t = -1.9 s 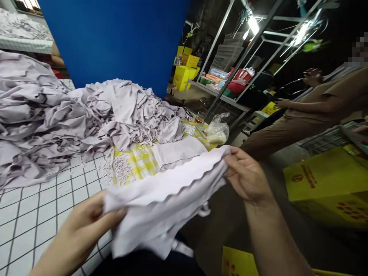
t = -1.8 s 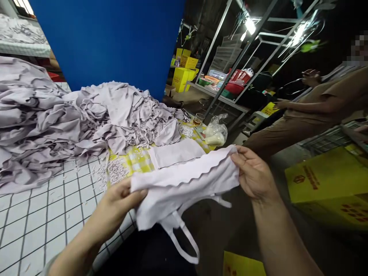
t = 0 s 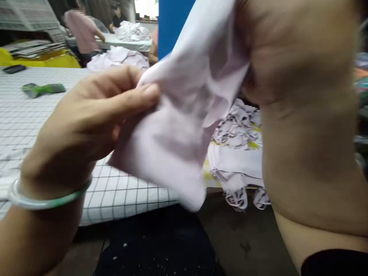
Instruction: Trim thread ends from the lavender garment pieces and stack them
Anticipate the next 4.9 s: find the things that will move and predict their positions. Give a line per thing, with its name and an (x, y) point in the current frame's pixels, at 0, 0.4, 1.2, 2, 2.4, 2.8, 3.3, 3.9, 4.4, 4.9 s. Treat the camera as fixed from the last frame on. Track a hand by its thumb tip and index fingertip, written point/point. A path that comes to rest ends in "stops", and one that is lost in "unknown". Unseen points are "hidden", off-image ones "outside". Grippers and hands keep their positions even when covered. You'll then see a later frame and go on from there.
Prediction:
lavender garment with straps: (184, 107) (117, 185) (114, 170) (116, 178) (109, 176) (112, 176) (113, 180) (113, 181) (111, 186) (118, 185)
left hand: (155, 99)/(160, 101) (107, 180)/(102, 176) (62, 194)/(72, 180) (97, 170)/(96, 169) (120, 183)/(120, 185) (119, 188)/(121, 185) (135, 182)/(132, 182) (127, 189)/(127, 188) (122, 215)/(122, 211) (89, 193)/(83, 191)
right hand: (181, 40)/(177, 49) (146, 162)/(145, 156) (162, 165)/(156, 164) (139, 182)/(138, 172) (135, 172)/(138, 174) (137, 163)/(140, 167) (133, 175)/(137, 170) (140, 169)/(142, 170) (136, 176)/(137, 173) (146, 174)/(144, 169)

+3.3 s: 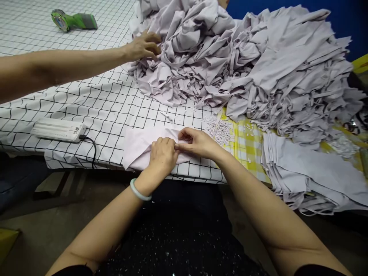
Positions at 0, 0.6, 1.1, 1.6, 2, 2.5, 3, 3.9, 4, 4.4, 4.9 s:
lavender garment with straps: (154, 144) (157, 146) (157, 150) (160, 151) (173, 147) (166, 146) (166, 143) (163, 145) (163, 143) (172, 144) (165, 143)
left hand: (177, 152)/(174, 152) (175, 158)/(178, 157) (171, 182)/(170, 178) (132, 152)/(126, 148) (120, 133)/(118, 136) (127, 137)/(127, 131) (130, 151)/(133, 152) (126, 140)/(126, 142) (123, 140)/(125, 136) (151, 150)/(158, 136) (189, 174)/(198, 172)
right hand: (177, 145)/(180, 140) (183, 140)/(184, 142) (180, 147)/(181, 144) (192, 147)/(189, 141) (194, 131)/(199, 129) (194, 131)/(196, 127) (198, 129)/(198, 131) (194, 133)/(200, 123) (193, 133)/(199, 123) (200, 171)/(198, 172) (210, 196)/(206, 191)

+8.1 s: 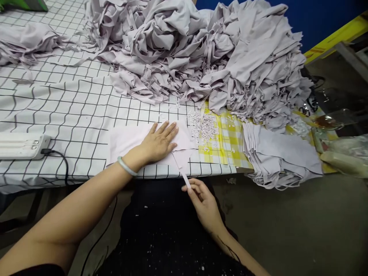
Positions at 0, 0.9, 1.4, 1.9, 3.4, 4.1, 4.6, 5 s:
lavender garment with straps: (148, 144) (148, 152) (139, 153) (138, 149) (150, 143) (150, 146) (141, 147) (248, 171)
left hand: (175, 144)/(179, 130) (127, 186)/(133, 181) (127, 185)/(136, 183) (114, 174)/(122, 166) (132, 150)/(140, 152) (125, 154)/(136, 151) unknown
right hand: (194, 189)/(191, 182) (143, 218)/(134, 212) (123, 125)/(126, 125) (122, 130)/(121, 132) (138, 152)/(136, 157) (152, 198)/(146, 190) (177, 125)/(182, 126) outside

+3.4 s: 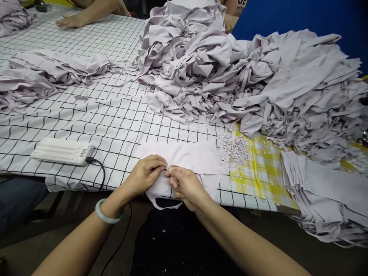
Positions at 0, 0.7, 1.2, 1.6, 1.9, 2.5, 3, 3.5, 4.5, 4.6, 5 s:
lavender garment with straps: (181, 161) (183, 166) (172, 165) (322, 224) outside (354, 188) (354, 193) stops
lavender garment with straps: hidden hidden hidden hidden hidden hidden hidden (175, 101) (186, 169) (187, 169) (204, 168)
right hand: (169, 170)/(167, 175) (189, 228)/(178, 214) (208, 146)/(215, 148) outside outside outside (362, 172)/(367, 153) (178, 120)/(178, 124) (229, 146)/(230, 142) (229, 148)/(229, 144) (226, 188)/(225, 190)

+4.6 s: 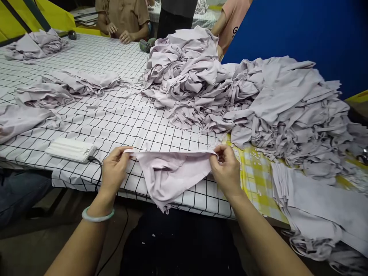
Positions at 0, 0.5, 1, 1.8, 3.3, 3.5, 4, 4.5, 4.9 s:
lavender garment with straps: (171, 170) (179, 168) (152, 203) (180, 178) (179, 171) (171, 171) (174, 180) (175, 184) (172, 177)
left hand: (126, 152)/(129, 148) (196, 169)/(202, 166) (132, 250)/(138, 219) (153, 170)/(148, 159) (150, 162)/(156, 149) (184, 190)/(195, 188) (201, 211)/(206, 207) (201, 207)/(204, 208) (199, 206)/(203, 207)
right hand: (213, 156)/(214, 152) (203, 189)/(197, 188) (188, 235)/(189, 204) (202, 204)/(197, 201) (211, 172)/(209, 169) (197, 223)/(196, 214) outside (321, 246)/(288, 226) (274, 173)/(259, 164)

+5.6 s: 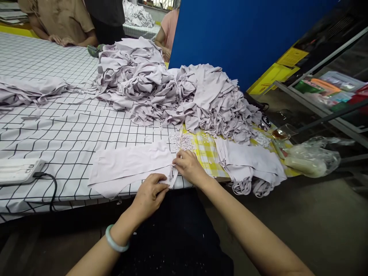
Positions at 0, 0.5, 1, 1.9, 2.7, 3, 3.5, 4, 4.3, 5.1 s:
lavender garment with straps: (132, 165) (131, 164) (129, 164) (132, 160) (130, 157) (130, 157) (130, 157) (130, 157) (131, 161) (134, 169)
left hand: (166, 187)/(171, 187) (166, 186)/(170, 187) (159, 179)/(160, 182) (149, 171)/(152, 167) (149, 163)/(151, 166) (149, 163)/(150, 166) (149, 163)/(150, 166) (149, 164)/(151, 167) (154, 163)/(158, 151) (101, 204)/(116, 194)
right hand: (176, 163)/(172, 164) (179, 140)/(178, 141) (161, 181)/(156, 174) (156, 166)/(160, 174) (152, 161)/(154, 169) (153, 157)/(155, 163) (153, 159)/(156, 164) (149, 161)/(154, 169) (163, 186)/(167, 181) (108, 219)/(110, 224)

